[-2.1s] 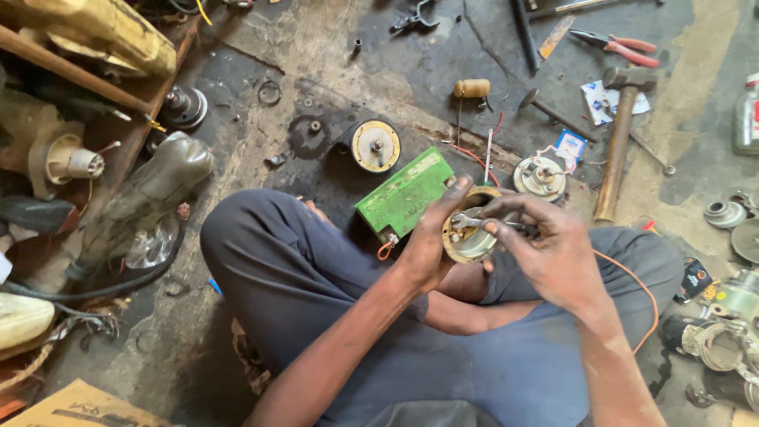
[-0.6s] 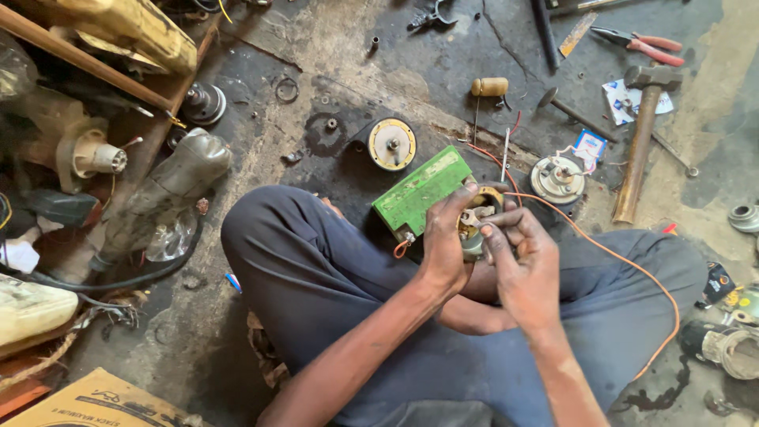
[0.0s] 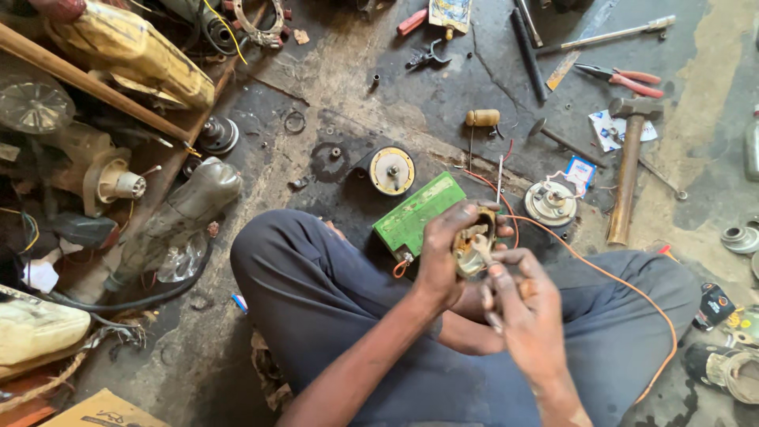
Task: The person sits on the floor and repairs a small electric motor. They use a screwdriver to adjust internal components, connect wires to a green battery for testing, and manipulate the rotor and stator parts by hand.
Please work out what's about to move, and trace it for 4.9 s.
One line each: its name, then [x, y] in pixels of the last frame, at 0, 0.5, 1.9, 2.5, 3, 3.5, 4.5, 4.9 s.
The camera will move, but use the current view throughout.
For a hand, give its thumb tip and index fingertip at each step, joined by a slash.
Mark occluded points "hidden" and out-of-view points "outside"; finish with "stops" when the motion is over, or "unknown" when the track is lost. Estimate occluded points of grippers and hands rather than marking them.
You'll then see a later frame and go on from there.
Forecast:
round metal motor housing with coil: [473, 244] [489, 256] [476, 227] [457, 228] [478, 243] [503, 242] [509, 227] [503, 230]
small steel wrench: [487, 257] [508, 246] hidden [522, 251] hidden hidden hidden hidden
left hand: [469, 206]/[494, 206] [479, 209]/[528, 232] [463, 209]/[483, 206] [430, 189]/[482, 194] [450, 197]/[502, 209] [521, 248]/[511, 223] [506, 232]/[494, 207] [499, 233]/[486, 206]
right hand: [495, 270]/[488, 267] [533, 254]/[522, 237] [471, 247]/[470, 241] [524, 265]/[522, 250] [501, 251]/[505, 235] [502, 258]/[486, 251] [536, 246]/[507, 244] [522, 256]/[507, 254]

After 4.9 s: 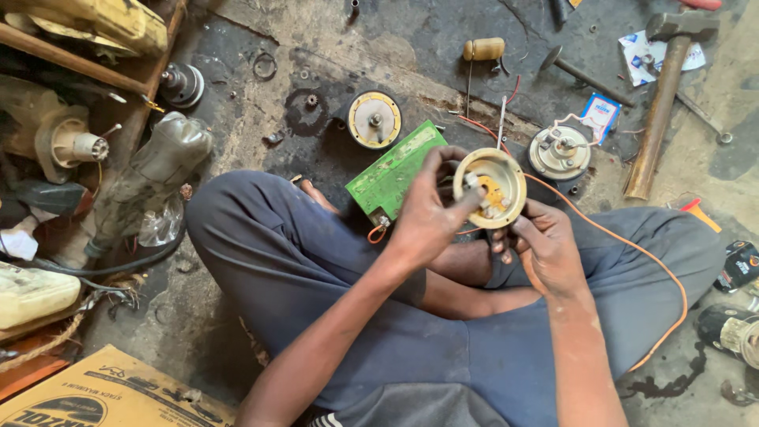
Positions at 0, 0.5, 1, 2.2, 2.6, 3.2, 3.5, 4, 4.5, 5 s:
round metal motor housing with coil: [490, 187] [351, 130] [325, 166] [352, 210] [356, 185] [363, 212] [372, 217] [360, 222] [370, 223] [370, 223]
long orange wire: [640, 249] [640, 249] [640, 249] [615, 249] [718, 197] [578, 284] [586, 286] [581, 292] [574, 293] [573, 292]
left hand: [485, 191]/[472, 159] [352, 128]/[337, 100] [343, 178]/[324, 116] [379, 238]/[333, 172] [384, 216]/[338, 146] [372, 242]/[350, 172] [374, 244]/[370, 178] [372, 245]/[346, 181] [375, 245]/[359, 192] [379, 243]/[359, 188]
right hand: [516, 214]/[499, 212] [519, 197]/[506, 199] [687, 276]/[695, 269] [595, 384]/[599, 380] [717, 341]/[719, 348] [498, 162]/[499, 150] [467, 188]/[470, 180] [449, 204]/[455, 196] [440, 214]/[445, 204] [440, 212]/[445, 203]

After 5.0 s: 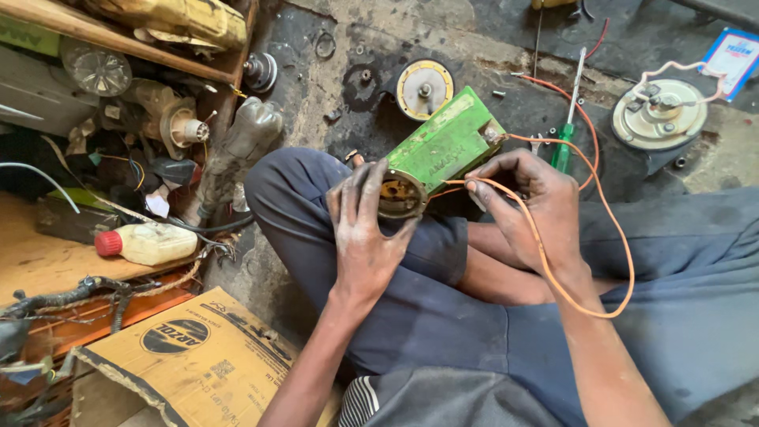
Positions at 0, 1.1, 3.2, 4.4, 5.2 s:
round metal motor housing with coil: [398, 196] [395, 197] [390, 92] [305, 76] [490, 92]
long orange wire: [630, 287] [631, 293] outside [752, 105] [752, 105]
left hand: [412, 216]/[383, 161] [406, 220]/[378, 161] [429, 126]/[384, 52] [341, 81]/[291, 52] [399, 105]/[333, 21]
right hand: [475, 186]/[482, 176] [477, 182]/[485, 174] outside [434, 62]/[414, 36] [550, 62]/[485, 65]

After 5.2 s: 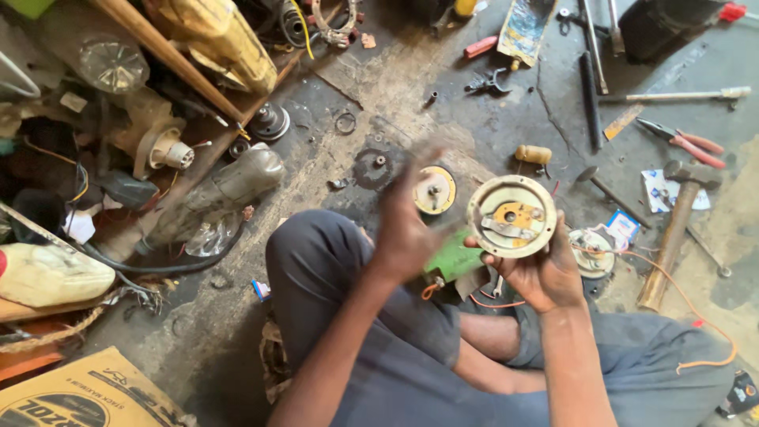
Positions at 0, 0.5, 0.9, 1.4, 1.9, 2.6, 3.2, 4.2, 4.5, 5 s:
round metal motor housing with coil: [512, 217] [584, 232] [564, 231] [551, 193] [489, 162] [494, 151] stops
black round rotor assembly with yellow gasket: [432, 191] [432, 191] [432, 189] [436, 190] [435, 190] [439, 186] [453, 158] [550, 299] [550, 300] [552, 308]
piece of sandpaper: [471, 282] [471, 282] [471, 282] [471, 282] [471, 282] [475, 284] [586, 298] [621, 327] [597, 320] [583, 329]
left hand: [477, 215]/[438, 134] [425, 184]/[370, 157] [423, 176]/[378, 156] [438, 180]/[380, 162] [438, 177]/[384, 157] [433, 158]/[402, 164] [449, 127]/[432, 125] [539, 268]/[566, 270] [544, 270]/[548, 243] [549, 283]/[558, 263]
right hand: [565, 212]/[506, 196] [641, 242]/[581, 212] [620, 237]/[568, 211] [586, 177]/[550, 168] [497, 134]/[487, 150] [486, 273]/[494, 262] [585, 299]/[576, 291] [657, 314]/[625, 292] [584, 336]/[586, 289] [577, 350]/[583, 300]

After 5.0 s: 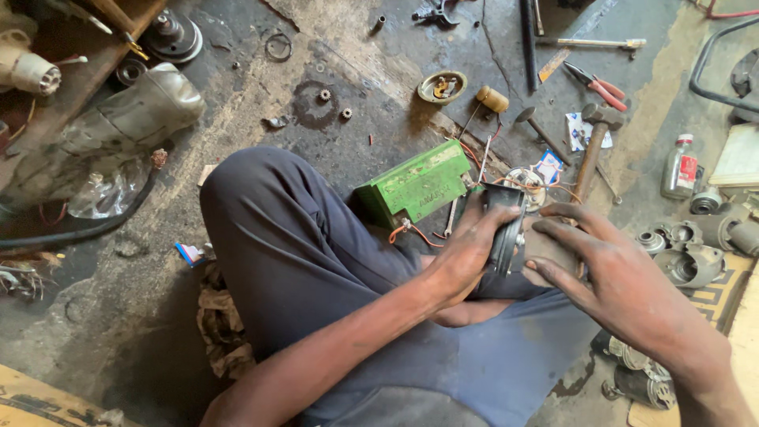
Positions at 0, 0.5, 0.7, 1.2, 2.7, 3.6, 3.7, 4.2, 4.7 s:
black round rotor assembly with yellow gasket: [506, 237] [512, 244] [511, 245] [509, 243] [507, 252] [500, 244] [501, 241] [527, 282] [534, 288]
piece of sandpaper: [548, 249] [541, 271] [538, 271] [529, 276] [527, 274] [507, 261] [507, 277] [544, 306] [529, 337]
left hand: [510, 213]/[511, 194] [523, 219]/[521, 197] [525, 224]/[518, 201] [526, 224]/[517, 202] [525, 246]/[517, 232] [522, 230]/[511, 220] [526, 227]/[520, 217] [518, 229]/[548, 252] [516, 231]/[562, 261]
right hand: [540, 269]/[541, 224] [530, 264]/[536, 249] [525, 259]/[522, 247] [517, 261]/[516, 277] [525, 290]/[524, 276] [508, 273]/[502, 286] [510, 269]/[500, 290] [561, 283]/[530, 312] [580, 369]/[577, 346]

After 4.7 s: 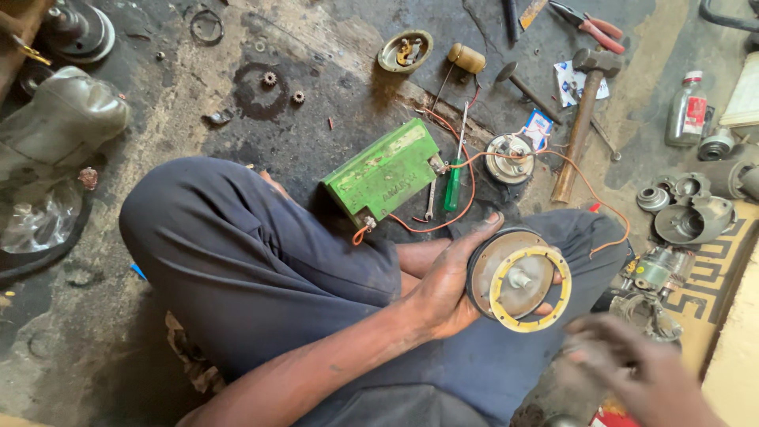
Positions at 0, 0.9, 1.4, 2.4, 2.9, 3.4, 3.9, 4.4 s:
black round rotor assembly with yellow gasket: [516, 279] [519, 286] [518, 284] [514, 286] [515, 294] [514, 298] [512, 296] [506, 277]
piece of sandpaper: [515, 325] [485, 389] stops
left hand: [494, 216]/[546, 247] [501, 228]/[549, 252] [503, 229]/[540, 243] [504, 232]/[539, 251] [504, 237]/[539, 258] [507, 243]/[543, 273] [500, 237]/[535, 262] [499, 228]/[526, 251]
right hand: [573, 351]/[571, 325] [525, 305]/[540, 282] [529, 306]/[544, 275] [525, 301]/[535, 282] [563, 309]/[576, 288] [562, 279]/[566, 262] [568, 280]/[571, 257] [532, 295]/[535, 279]

